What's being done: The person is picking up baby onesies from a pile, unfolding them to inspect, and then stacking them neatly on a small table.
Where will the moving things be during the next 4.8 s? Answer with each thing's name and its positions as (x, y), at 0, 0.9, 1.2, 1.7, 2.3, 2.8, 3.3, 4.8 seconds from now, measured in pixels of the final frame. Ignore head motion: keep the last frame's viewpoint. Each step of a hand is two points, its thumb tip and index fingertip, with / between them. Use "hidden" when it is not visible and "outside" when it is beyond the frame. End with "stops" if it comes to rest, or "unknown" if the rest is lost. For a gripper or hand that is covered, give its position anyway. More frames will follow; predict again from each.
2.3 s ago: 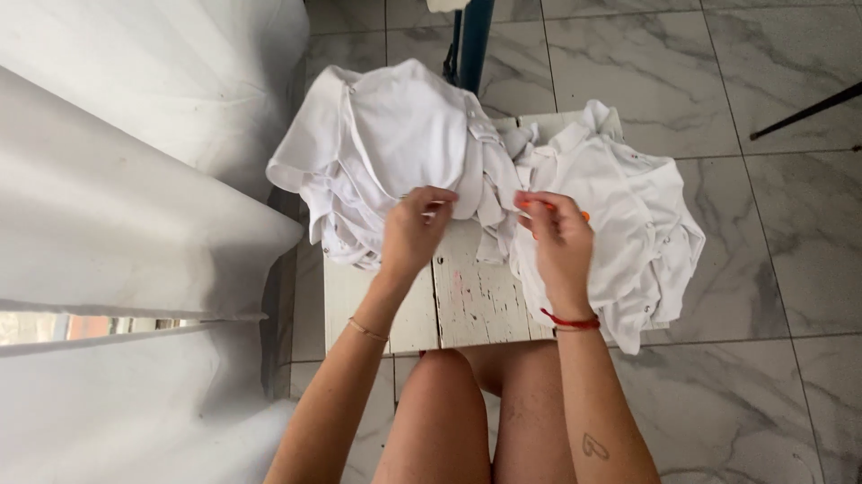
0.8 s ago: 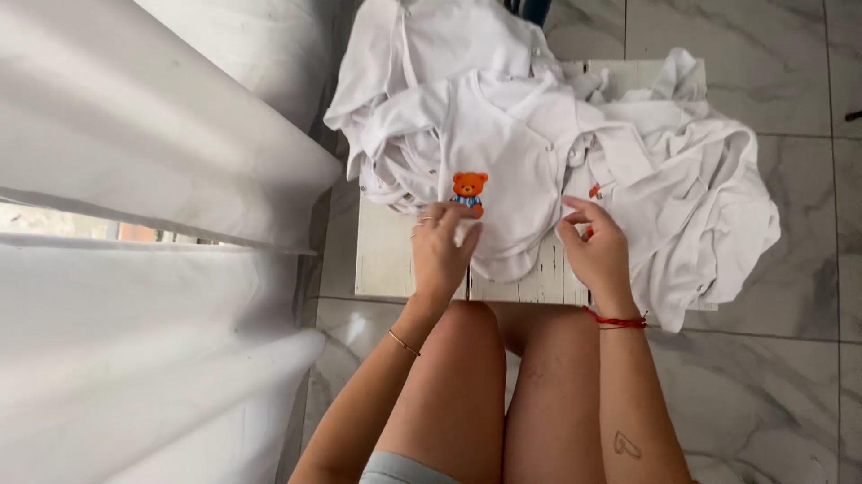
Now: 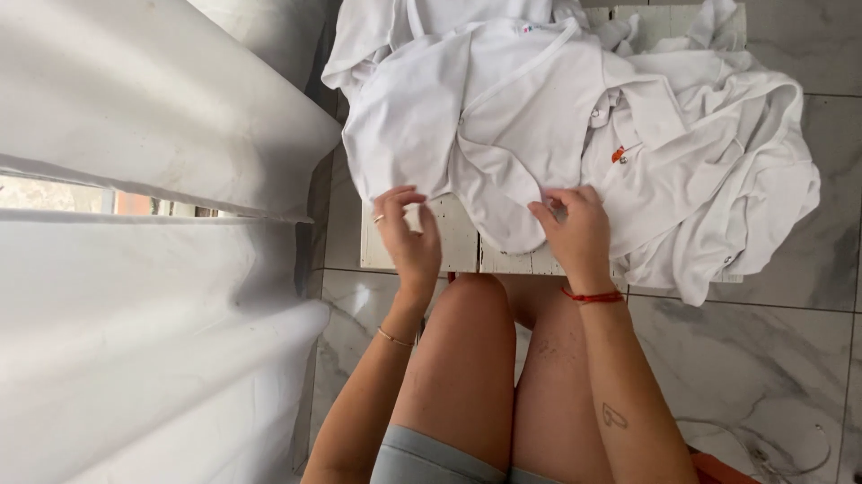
left hand: (421, 206)/(424, 201) (457, 198)/(471, 197) (498, 250)/(490, 238) (510, 242)/(501, 222) (492, 205)/(511, 194) (466, 208)/(480, 207) (495, 261)/(496, 246) (492, 235)/(486, 233)
right hand: (535, 203)/(546, 199) (564, 187)/(579, 177) (575, 196)/(589, 184) (552, 229)/(546, 212) (548, 240)/(540, 235) (558, 240)/(543, 240) (554, 249)/(529, 230) (521, 237)/(531, 222)

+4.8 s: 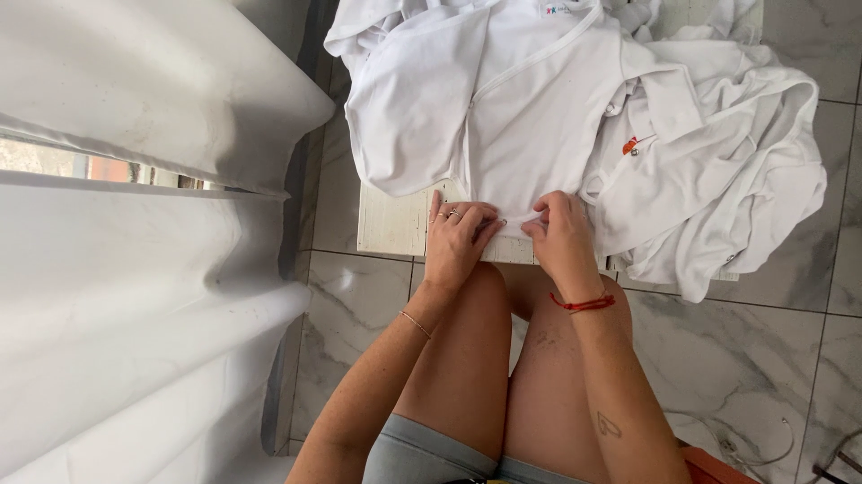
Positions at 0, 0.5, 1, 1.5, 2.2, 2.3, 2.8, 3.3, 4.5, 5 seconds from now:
white onesie with blue-shirted bear: (509, 108) (504, 108) (503, 109) (504, 109) (506, 108) (506, 107) (501, 104) (513, 9) outside outside
small orange marking pencil: hidden (518, 217) (517, 220) (554, 205) (539, 216) (539, 219) (592, 232) (597, 267) hidden hidden
left hand: (498, 222)/(492, 220) (496, 228)/(493, 227) (494, 229)/(491, 231) (500, 225)/(493, 225) (500, 223)/(491, 221) (499, 222)/(492, 222) (484, 212)/(450, 195) outside/(566, 1) (677, 109)/(678, 104) (469, 190)/(482, 181)
right hand: (527, 226)/(539, 211) (506, 216)/(508, 213) (504, 222)/(505, 218) (541, 204)/(543, 203) (525, 219)/(525, 214) (526, 223)/(527, 218) (584, 230)/(585, 226) (608, 263)/(597, 265) (838, 207)/(832, 184) (849, 104)/(844, 103)

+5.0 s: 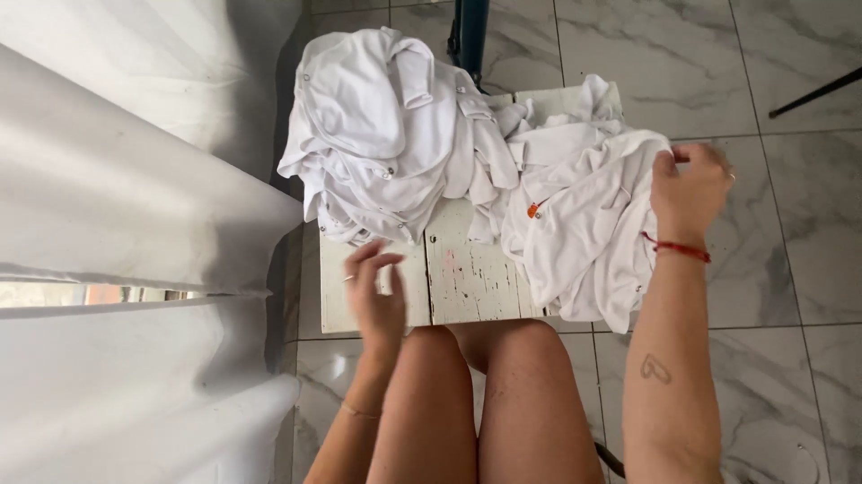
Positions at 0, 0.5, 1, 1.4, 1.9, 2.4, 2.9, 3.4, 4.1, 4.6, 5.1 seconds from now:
white long-sleeved snap onesie: (595, 218) (547, 270) (446, 257) (469, 248) (450, 249) (459, 258) (461, 254) (459, 248) (443, 218) (455, 219) (453, 218)
left hand: (392, 267)/(398, 259) (435, 269)/(455, 226) (366, 209)/(358, 185) (464, 284)/(470, 277) (491, 303)/(470, 258) (417, 284)/(407, 243) (400, 268)/(391, 256) (381, 235)/(367, 224) (388, 239)/(397, 232) (435, 283)/(432, 277) (443, 284)/(440, 286)
right hand: (671, 158)/(669, 157) (625, 276)/(643, 273) (520, 192)/(533, 164) (514, 287)/(547, 280) (473, 241)/(468, 252) (484, 316)/(498, 283) (524, 299)/(513, 288) (519, 206)/(533, 216) (504, 262)/(494, 259) (514, 252)/(505, 242) (520, 252)/(513, 256)

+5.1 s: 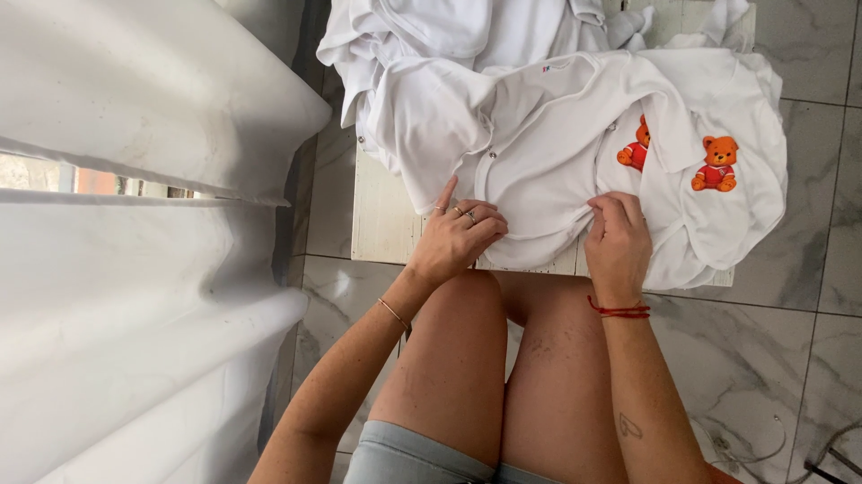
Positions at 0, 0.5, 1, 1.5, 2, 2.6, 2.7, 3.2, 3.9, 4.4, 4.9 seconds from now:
left hand: (505, 228)/(501, 230) (495, 175)/(497, 170) (509, 206)/(507, 176) (492, 200)/(485, 181) (500, 202)/(517, 189) (509, 212)/(515, 181) (506, 230)/(501, 231) (497, 265)/(484, 252) (491, 264)/(485, 253) (488, 244)/(481, 244) (487, 246)/(484, 235)
right hand: (601, 204)/(592, 208) (557, 228)/(563, 225) (539, 248)/(545, 234) (550, 220)/(552, 217) (555, 209)/(560, 180) (547, 221)/(573, 176) (541, 244)/(545, 219) (504, 271)/(508, 253) (505, 262)/(506, 255) (509, 256)/(514, 251) (513, 255)/(517, 250)

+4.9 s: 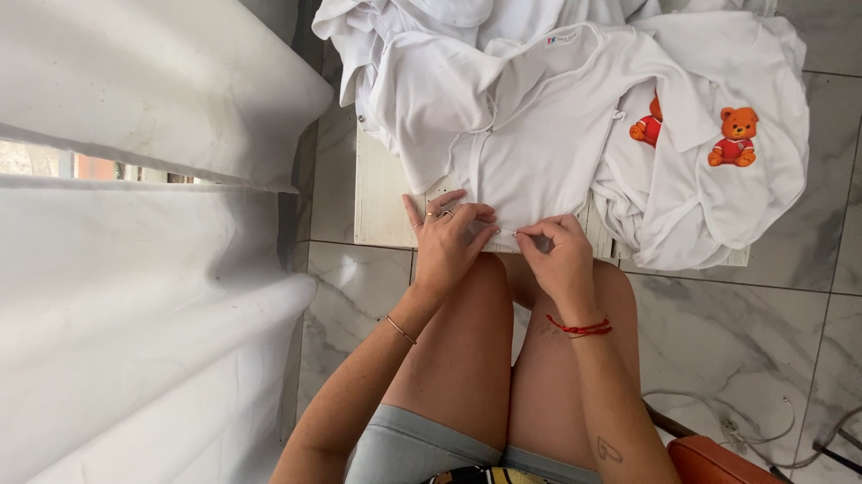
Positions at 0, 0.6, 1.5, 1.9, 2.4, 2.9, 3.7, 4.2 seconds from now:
small orange marking pencil: hidden (560, 209) (515, 227) (514, 231) (538, 220) (544, 226) (531, 235) (592, 241)
left hand: (492, 228)/(489, 217) (492, 225)/(488, 216) (491, 236)/(487, 234) (490, 238)/(486, 237) (492, 236)/(490, 230) (493, 231)/(495, 228) (493, 231)/(498, 235) (478, 231)/(451, 205)
right hand: (520, 237)/(524, 232) (554, 218)/(562, 207) (503, 229)/(503, 223) (501, 229)/(500, 224) (528, 219)/(527, 215) (529, 226)/(530, 223) (518, 234)/(519, 231) (602, 234)/(593, 233)

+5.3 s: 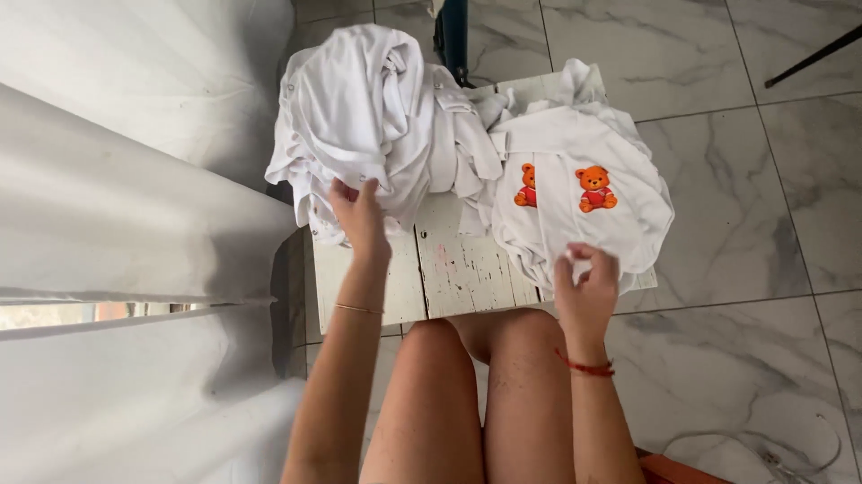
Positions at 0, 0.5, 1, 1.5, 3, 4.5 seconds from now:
white onesie with red-shirted bear: (590, 188) (563, 193) (452, 255) (450, 257) (434, 221) (430, 225)
left hand: (379, 178)/(345, 178) (577, 167)/(540, 177) (401, 202)/(391, 204) (498, 277)/(483, 269) (426, 226)/(436, 219) (435, 305)/(426, 303)
right hand: (567, 262)/(571, 247) (545, 250)/(547, 249) (433, 306)/(435, 300) (495, 223)/(503, 221) (487, 240)/(491, 229) (477, 310)/(480, 289)

